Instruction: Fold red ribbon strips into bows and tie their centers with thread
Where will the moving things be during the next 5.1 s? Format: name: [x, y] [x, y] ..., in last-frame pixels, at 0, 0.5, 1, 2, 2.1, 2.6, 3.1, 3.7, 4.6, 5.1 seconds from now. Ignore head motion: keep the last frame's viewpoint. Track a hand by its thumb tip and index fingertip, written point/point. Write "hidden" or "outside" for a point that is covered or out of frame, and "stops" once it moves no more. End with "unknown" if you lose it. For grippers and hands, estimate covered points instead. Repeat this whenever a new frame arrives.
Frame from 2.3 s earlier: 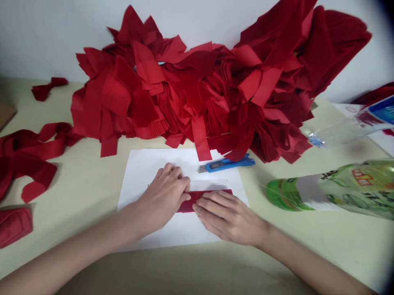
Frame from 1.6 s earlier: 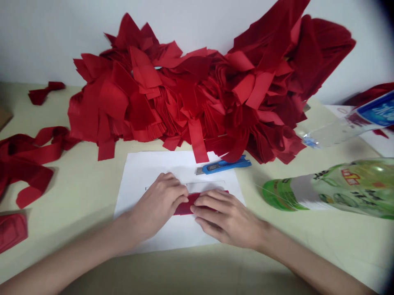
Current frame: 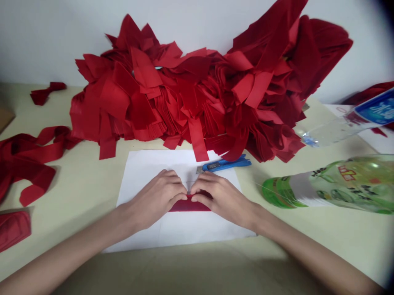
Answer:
red ribbon strip for a bow: [188, 204] [190, 196] [192, 205] [188, 201] [188, 201] [188, 202] [187, 200] stops
left hand: [189, 194]/[189, 202] [183, 189]/[184, 193] [184, 217]/[186, 219] [180, 198]/[184, 206] [181, 197]/[184, 205] [177, 198]/[183, 202] [179, 197]/[179, 207] [178, 203]/[180, 213] [175, 209]/[177, 214] [173, 210]/[175, 214]
right hand: [193, 196]/[193, 198] [201, 195]/[200, 193] [201, 223]/[204, 214] [197, 196]/[194, 202] [197, 196]/[193, 202] [196, 196]/[195, 197] [193, 197]/[190, 200] [194, 202]/[194, 206] [193, 204]/[191, 204] [192, 201]/[193, 201]

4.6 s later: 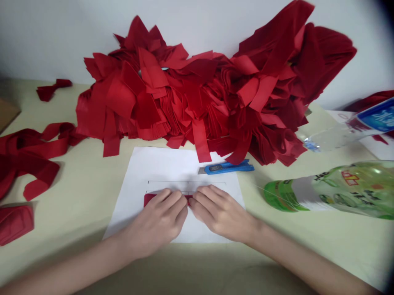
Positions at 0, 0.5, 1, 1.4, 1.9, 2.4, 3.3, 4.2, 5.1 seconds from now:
red ribbon strip for a bow: [188, 200] [188, 199] [189, 204] [190, 202] [190, 204] [191, 206] [208, 207] [182, 185] [208, 197]
left hand: [178, 208]/[179, 213] [176, 210]/[178, 213] [187, 197]/[189, 205] [186, 196]/[180, 208] [183, 213]/[180, 218] [182, 208]/[181, 218] [194, 196]/[199, 192] [182, 185]/[177, 181] [210, 201]/[209, 194]
right hand: [196, 205]/[194, 204] [194, 201]/[196, 202] [195, 197]/[196, 202] [193, 199]/[198, 199] [198, 211]/[199, 213] [197, 210]/[199, 210] [208, 198]/[204, 211] [203, 196]/[199, 199] [194, 174]/[181, 163]

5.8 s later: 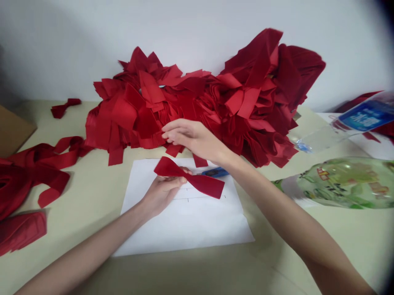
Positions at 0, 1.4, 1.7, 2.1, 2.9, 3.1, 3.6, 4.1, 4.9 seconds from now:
red ribbon strip for a bow: [188, 177] [189, 179] [189, 179] [189, 178] [190, 179] [190, 177] [180, 168] [181, 171] [200, 206]
thin white thread: hidden [193, 181] [192, 180] [194, 168] hidden hidden hidden [207, 142] [210, 195]
left hand: [187, 178]/[185, 175] [189, 182]/[186, 176] [190, 182]/[189, 174] [191, 178]/[189, 181] [192, 178]/[188, 187] [191, 177]/[191, 183] [184, 170]/[179, 176] [179, 169]/[179, 170] [200, 208]/[207, 202]
right hand: [171, 136]/[164, 133] [195, 183]/[191, 182] [195, 181]/[191, 180] [199, 163]/[196, 169] [174, 169]/[172, 161] [173, 160]/[163, 153] [139, 151]/[133, 154] [223, 138]/[216, 143] [219, 188]/[216, 201]

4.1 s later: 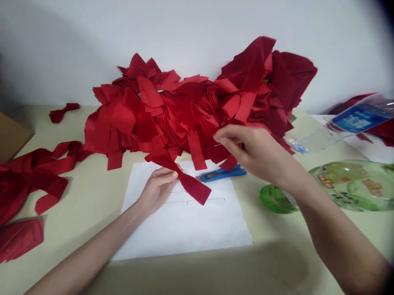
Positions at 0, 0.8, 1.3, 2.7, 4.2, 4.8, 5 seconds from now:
red ribbon strip for a bow: [180, 175] [200, 209] [196, 201] [200, 201] [199, 195] [198, 194] [198, 192]
green plastic bottle wound with thread: [337, 188] [336, 189] [325, 188] [320, 188] [324, 189] stops
thin white thread: [206, 145] [210, 198] [202, 195] [204, 197] [200, 190] stops
left hand: [179, 173]/[179, 174] [201, 212]/[207, 205] [195, 200]/[200, 199] [203, 198]/[203, 200] [200, 198]/[199, 193] [201, 196]/[200, 196] [199, 192]/[197, 197]
right hand: [221, 141]/[215, 147] [219, 191]/[216, 204] [211, 192]/[207, 201] [204, 197]/[204, 203] [201, 189]/[204, 198] [202, 190]/[206, 198] [200, 186]/[205, 196]

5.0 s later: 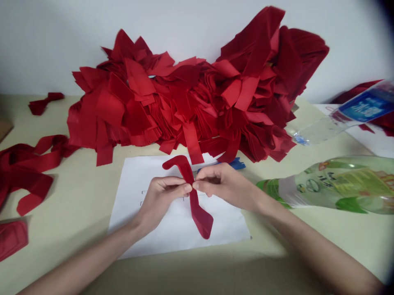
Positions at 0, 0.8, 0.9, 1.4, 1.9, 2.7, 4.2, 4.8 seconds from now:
red ribbon strip for a bow: [193, 188] [193, 207] [195, 223] [196, 262] [197, 202] [194, 204] [195, 221] [202, 235]
thin white thread: [193, 186] [195, 204] [197, 221] [198, 208] [199, 198] [201, 203] hidden [202, 233]
left hand: [195, 188]/[192, 195] [196, 205]/[199, 193] [199, 224]/[203, 206] [203, 255]/[202, 230] [197, 206]/[182, 191] [195, 198]/[179, 186] unknown
right hand: [196, 183]/[200, 193] [202, 200]/[204, 207] [205, 212]/[205, 216] [202, 246]/[211, 261] [209, 191]/[208, 202] [207, 206]/[205, 216] [207, 219]/[198, 222] [202, 217]/[199, 226]

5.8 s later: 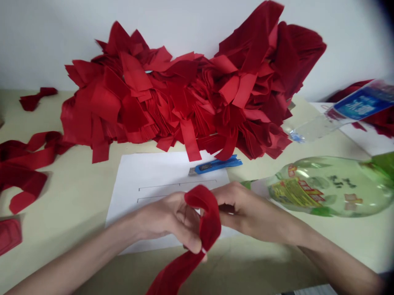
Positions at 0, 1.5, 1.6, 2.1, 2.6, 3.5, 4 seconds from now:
red ribbon strip for a bow: [203, 250] [191, 215] [190, 203] [194, 202] [192, 225] [196, 206] [196, 196]
green plastic bottle wound with thread: [322, 187] [320, 207] [320, 207] [327, 196] [321, 185] stops
thin white thread: [204, 251] hidden hidden [195, 201] [196, 202] [198, 204] [196, 194]
left hand: [199, 257]/[206, 236] [190, 204]/[185, 183] [192, 194]/[186, 180] [194, 201]/[195, 196] [192, 216]/[190, 193] [197, 204]/[200, 193] [196, 193]/[197, 188]
right hand: [205, 214]/[205, 228] [203, 217]/[182, 206] [208, 206]/[193, 187] [203, 191]/[200, 198] [214, 212]/[205, 220] [198, 201]/[198, 208] [196, 190]/[193, 195]

